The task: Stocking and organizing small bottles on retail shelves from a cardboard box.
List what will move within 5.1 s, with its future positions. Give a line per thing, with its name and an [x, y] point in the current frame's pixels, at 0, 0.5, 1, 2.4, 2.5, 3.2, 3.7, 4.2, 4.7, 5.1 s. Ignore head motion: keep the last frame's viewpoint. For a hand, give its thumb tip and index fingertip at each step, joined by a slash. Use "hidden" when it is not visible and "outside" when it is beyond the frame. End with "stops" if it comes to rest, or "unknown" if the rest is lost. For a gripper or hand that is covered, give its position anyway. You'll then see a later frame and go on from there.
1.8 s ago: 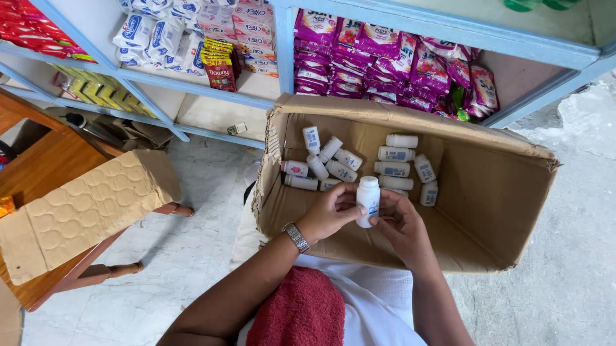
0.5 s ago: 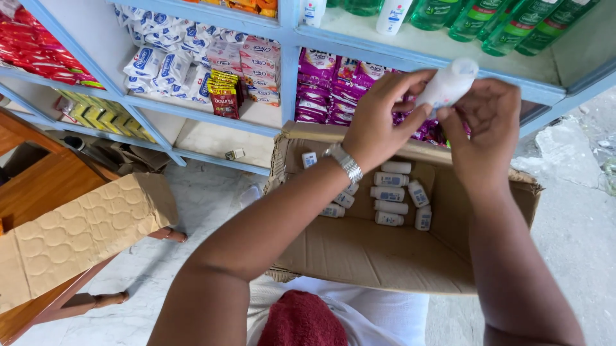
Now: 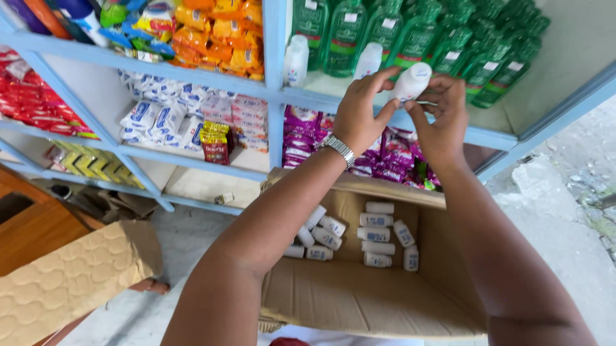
small white powder bottle: [410, 85] [396, 67] [396, 76] [403, 77] [403, 78] [403, 76] [404, 76] [386, 77] stops
small white powder bottle: [368, 62] [374, 54] [376, 68] [382, 72] [382, 72] [383, 72] [384, 72] [364, 77] stops
left hand: [398, 103]/[397, 69] [385, 86]/[383, 60] [368, 86]/[366, 50] [375, 89]/[370, 67] [375, 88]/[370, 67] [376, 89]/[370, 69] [375, 87]/[372, 69] [369, 81]/[358, 75] [362, 177]/[365, 174] [290, 269]/[296, 249]
right hand: [407, 106]/[431, 85] [396, 85]/[417, 64] [395, 91]/[413, 75] [400, 90]/[416, 77] [400, 92]/[417, 76] [396, 93]/[416, 78] [398, 93]/[416, 78] [420, 76]/[435, 76] [406, 150]/[434, 131] [302, 247]/[289, 227]

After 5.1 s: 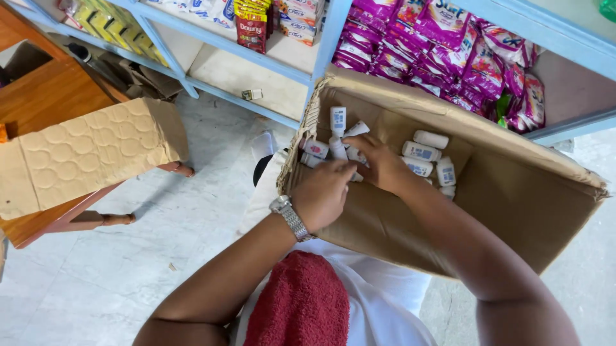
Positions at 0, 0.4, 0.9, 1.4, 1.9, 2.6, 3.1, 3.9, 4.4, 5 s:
small white powder bottle: [312, 161] [312, 161] [314, 159] [340, 185] [352, 210] [444, 153] outside outside outside outside
left hand: [345, 187]/[356, 168] [337, 215]/[329, 216] [337, 214]/[329, 213] [338, 211]/[327, 209] [338, 211]/[334, 191] [413, 170]/[405, 148] [534, 78]/[542, 46] outside outside outside
right hand: [355, 166]/[347, 142] [330, 164]/[329, 159] [325, 172]/[322, 152] [355, 186]/[342, 174] [360, 213]/[350, 200] [424, 171]/[425, 143] [541, 86]/[569, 51] outside outside outside

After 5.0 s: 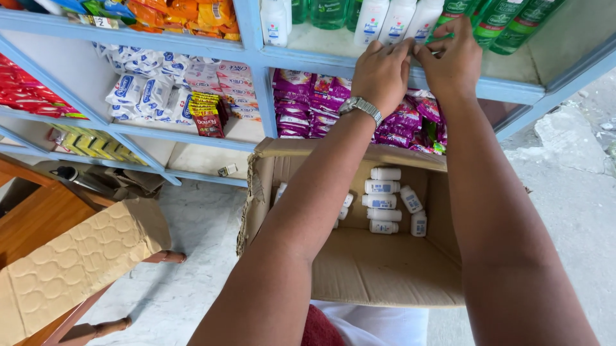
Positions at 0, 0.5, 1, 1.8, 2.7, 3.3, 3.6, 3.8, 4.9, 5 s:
small white powder bottle: [340, 199] [340, 199] [340, 199] [340, 199] [349, 198] [344, 212] [351, 213] [354, 214] [335, 31] [330, 28]
left hand: [406, 59]/[412, 38] [409, 59]/[407, 38] [415, 96]/[414, 80] [320, 223]/[327, 212] [327, 232]/[330, 216] [346, 225]/[332, 213] [346, 228]/[335, 211] [345, 230]/[335, 213] [316, 62]/[309, 16] [311, 57]/[306, 12]
right hand: [418, 50]/[443, 33] [425, 50]/[438, 36] [433, 101]/[439, 76] [380, 227]/[374, 219] [352, 210]/[349, 191] [343, 228]/[345, 207] [352, 233]/[353, 205] [353, 235]/[356, 204] [333, 57]/[349, 21] [330, 46]/[343, 11]

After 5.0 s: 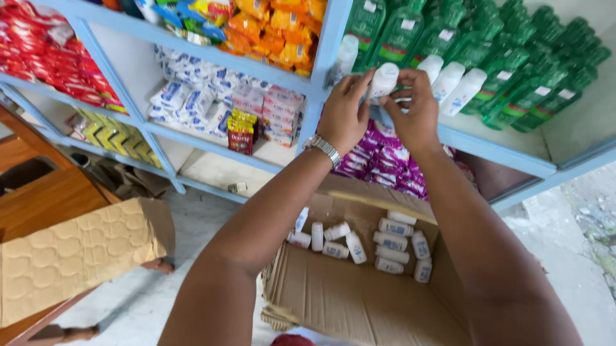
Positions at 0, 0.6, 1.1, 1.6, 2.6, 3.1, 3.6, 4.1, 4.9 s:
small white powder bottle: [382, 83] [367, 73] [363, 67] [362, 63] hidden hidden hidden hidden hidden
small white powder bottle: [337, 231] [337, 231] [337, 231] [337, 231] [337, 231] [337, 231] [337, 231] [327, 251] [332, 278]
left hand: [365, 102]/[372, 68] [365, 109]/[365, 83] [367, 114]/[362, 80] [353, 109]/[360, 81] [356, 134]/[371, 108] [321, 252]/[326, 244] [312, 275]/[311, 266] [310, 274]/[307, 271] [329, 289]/[326, 270]
right hand: [383, 97]/[401, 72] [367, 91]/[385, 70] [369, 90]/[383, 73] [372, 90]/[369, 78] unknown

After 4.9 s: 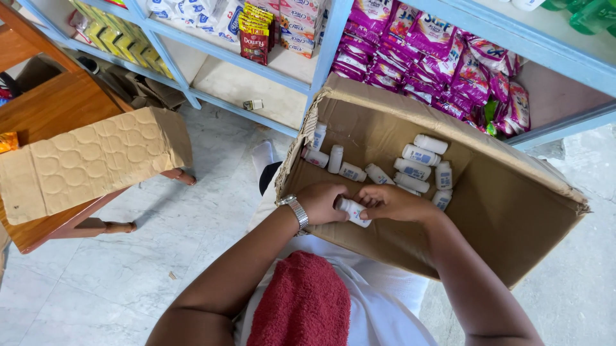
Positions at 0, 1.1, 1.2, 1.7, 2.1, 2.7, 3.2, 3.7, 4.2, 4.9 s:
small white powder bottle: [353, 211] [442, 39] [450, 10] outside outside outside outside outside stops
left hand: [346, 219]/[343, 200] [417, 70]/[413, 30] [422, 46]/[424, 2] [425, 3]/outside [415, 10]/outside [405, 8]/outside [406, 11]/outside [400, 19]/outside [403, 129]/[428, 115] [361, 178]/[364, 169]
right hand: [360, 217]/[354, 207] [424, 77]/[445, 40] [430, 50]/[453, 15] outside outside outside outside outside [445, 90]/[458, 75] [369, 185]/[365, 166]

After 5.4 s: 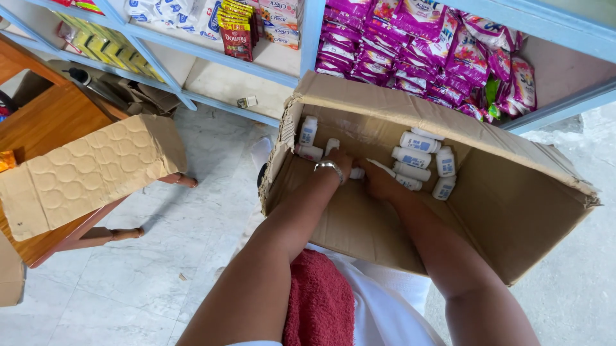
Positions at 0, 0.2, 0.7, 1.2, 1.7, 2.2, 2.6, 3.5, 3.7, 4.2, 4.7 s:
small white powder bottle: [355, 173] [357, 178] [355, 199] [357, 216] [395, 209] [449, 173] [519, 10] outside outside outside outside
left hand: [345, 171]/[350, 164] [349, 171]/[346, 170] [342, 194]/[345, 186] [349, 219]/[350, 196] [380, 208]/[380, 185] [415, 194]/[416, 165] [446, 84]/[461, 27] [409, 0]/outside outside outside outside
right hand: [364, 181]/[355, 164] [366, 183]/[354, 169] [370, 200]/[361, 188] [373, 224]/[372, 193] [394, 211]/[400, 194] [430, 199]/[450, 177] [476, 71]/[511, 40] outside outside outside outside

